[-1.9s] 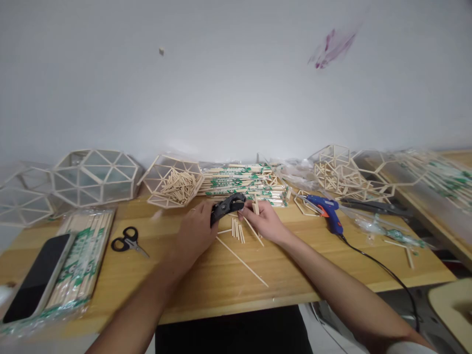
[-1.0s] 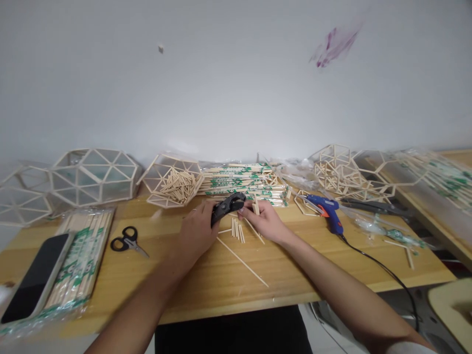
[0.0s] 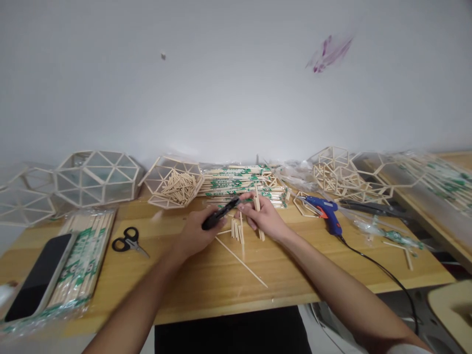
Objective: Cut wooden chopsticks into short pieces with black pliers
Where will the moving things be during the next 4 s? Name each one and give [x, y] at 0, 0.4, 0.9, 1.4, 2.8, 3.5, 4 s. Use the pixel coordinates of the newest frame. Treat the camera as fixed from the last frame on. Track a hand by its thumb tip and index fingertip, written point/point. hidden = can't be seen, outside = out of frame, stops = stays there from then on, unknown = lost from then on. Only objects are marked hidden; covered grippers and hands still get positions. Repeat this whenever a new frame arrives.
black pliers: [221, 212] [199, 201] [176, 193] [183, 195] [214, 206] [228, 212] [229, 212]
wooden chopstick: [243, 234] [224, 212] [211, 204] [216, 210] [236, 197] [233, 202] [232, 202]
wooden chopstick: [259, 214] [260, 219] [255, 229] [256, 233] [255, 222] hidden hidden
left hand: [225, 220]/[224, 218] [222, 216]/[219, 214] [199, 200]/[199, 199] [205, 204]/[204, 205] [221, 215]/[220, 210] [223, 223]/[225, 216] [222, 224]/[222, 221]
right hand: [237, 205]/[239, 201] [238, 201]/[246, 206] [231, 223]/[236, 228] [239, 238]/[231, 237] [245, 207]/[239, 212] [241, 210]/[243, 221] [239, 210]/[243, 222]

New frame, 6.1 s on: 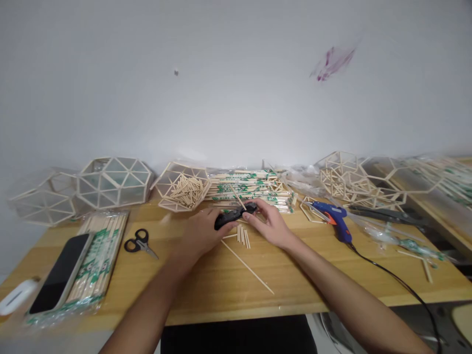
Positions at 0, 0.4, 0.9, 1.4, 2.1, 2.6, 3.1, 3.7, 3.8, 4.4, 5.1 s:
black pliers: [235, 214] [231, 219] [235, 224] [232, 215] [235, 224] [230, 212] [215, 207] [228, 207] [230, 208] stops
wooden chopstick: [240, 202] [245, 210] [249, 212] [242, 205] [249, 212] [254, 199] [232, 224] [245, 215] stops
left hand: [234, 221]/[221, 219] [233, 224]/[219, 226] [238, 227]/[222, 234] [232, 220]/[218, 228] [238, 227]/[223, 234] [230, 219]/[215, 227] [232, 220]/[229, 224] [222, 217]/[223, 213] [221, 218]/[223, 215] [215, 223]/[221, 211] [214, 222]/[223, 206]
right hand: [244, 213]/[242, 206] [245, 209]/[241, 212] [245, 211]/[245, 216] [250, 198]/[248, 211] [245, 211]/[245, 214] [250, 201]/[250, 203] [230, 232]/[233, 235] [244, 221]/[245, 207] [245, 219]/[245, 207] [246, 214]/[250, 208] [243, 216]/[244, 208]

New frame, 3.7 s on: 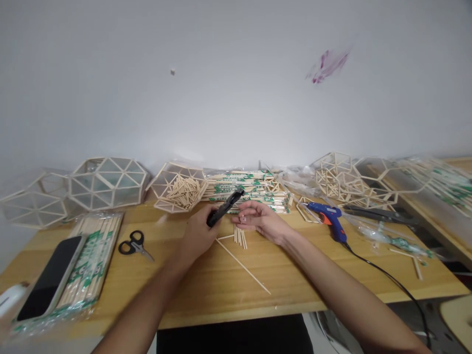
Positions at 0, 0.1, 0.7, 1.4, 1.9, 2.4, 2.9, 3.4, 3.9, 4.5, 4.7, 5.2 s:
wooden chopstick: [242, 215] [242, 215] [243, 214] [245, 216] [245, 216] [244, 217] [237, 220] [237, 208] [232, 219] [245, 223] stops
left hand: [219, 217]/[220, 214] [218, 219]/[220, 216] [212, 224]/[218, 211] [211, 223]/[220, 207] [213, 222]/[219, 211] [213, 223]/[216, 219] [220, 212]/[217, 216] [221, 214]/[220, 213] [224, 215]/[224, 211] [215, 219]/[218, 207] [213, 221]/[218, 207] [212, 221]/[216, 213]
right hand: [241, 222]/[242, 208] [242, 220]/[242, 207] [243, 215]/[247, 209] [240, 217]/[242, 209] [240, 217]/[242, 211] [240, 218]/[244, 213] [233, 221]/[235, 218] [233, 224]/[243, 230] [232, 225]/[231, 219] [241, 210]/[237, 216] [241, 211]/[239, 219] [239, 214]/[240, 221]

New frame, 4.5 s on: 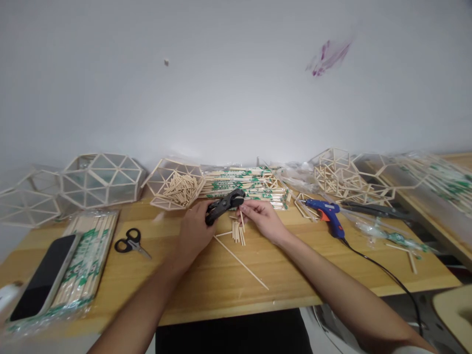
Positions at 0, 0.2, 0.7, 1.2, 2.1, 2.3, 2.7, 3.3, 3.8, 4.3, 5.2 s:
black pliers: [224, 205] [226, 207] [226, 207] [226, 208] [226, 208] [226, 208] [227, 207] [226, 208] [226, 208] [212, 201] [208, 197]
wooden chopstick: [243, 219] [244, 220] [244, 221] [245, 220] [246, 221] [246, 222] [245, 221] [246, 221] [245, 220] [232, 213] [231, 206]
left hand: [213, 216]/[216, 204] [211, 218]/[216, 204] [210, 219]/[214, 210] [210, 219]/[214, 207] [210, 218]/[214, 210] [210, 219]/[214, 208] [208, 219]/[215, 205] [209, 220]/[215, 204] [211, 220]/[216, 212] [224, 213]/[220, 215] [222, 213]/[218, 205]
right hand: [239, 207]/[236, 213] [239, 208]/[237, 215] [237, 211]/[238, 217] [237, 210]/[239, 216] [236, 209]/[239, 217] [236, 210]/[239, 218] [237, 210]/[239, 217] [237, 209]/[239, 216] [237, 209]/[238, 216] [242, 203]/[247, 204] [244, 201]/[250, 204]

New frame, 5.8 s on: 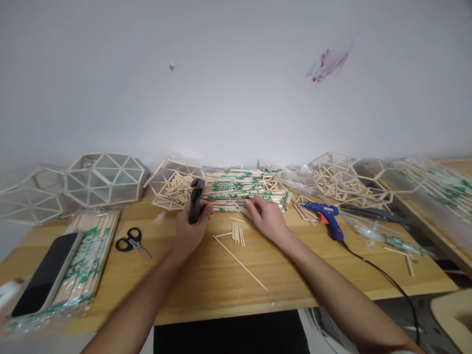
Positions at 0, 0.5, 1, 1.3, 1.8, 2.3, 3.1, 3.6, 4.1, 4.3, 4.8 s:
black pliers: [196, 200] [190, 195] [192, 195] [207, 200] [209, 202] [219, 204] [228, 211] [228, 209] [229, 213] stops
wooden chopstick: [240, 206] [235, 206] [230, 211] [228, 211] [228, 212] [243, 201] [236, 203] stops
left hand: [212, 205]/[209, 208] [208, 201]/[205, 206] [210, 203]/[207, 209] [216, 210]/[214, 210] [216, 209]/[214, 213] [214, 213]/[216, 198] [216, 225]/[223, 210] [208, 229]/[225, 206] [208, 232]/[223, 217] [217, 229]/[226, 217] [222, 226]/[223, 222]
right hand: [245, 203]/[249, 213] [242, 207]/[238, 211] [235, 215]/[233, 214] [234, 216]/[232, 215] [233, 217]/[232, 214] [250, 207]/[245, 202] [242, 208]/[244, 212] [243, 208]/[243, 211] [243, 210]/[247, 216] stops

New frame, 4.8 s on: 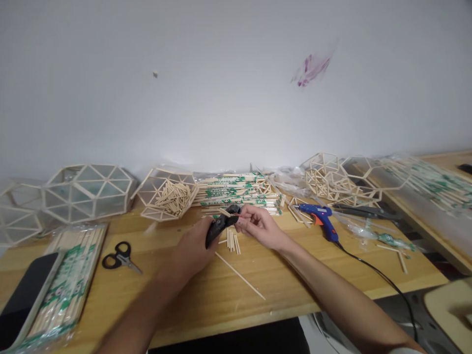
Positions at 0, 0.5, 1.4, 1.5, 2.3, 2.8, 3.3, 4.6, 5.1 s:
left hand: [216, 234]/[217, 230] [209, 232]/[217, 218] [217, 225]/[210, 230] [217, 225]/[211, 230] [219, 228]/[213, 225] [222, 233]/[217, 226] [225, 239]/[221, 227] [219, 227]/[212, 222] [218, 227]/[213, 221]
right hand: [237, 220]/[241, 225] [238, 222]/[239, 226] [232, 215]/[231, 221] [229, 219]/[230, 220] [229, 222]/[239, 228] [241, 228]/[229, 210] [236, 213]/[236, 226] stops

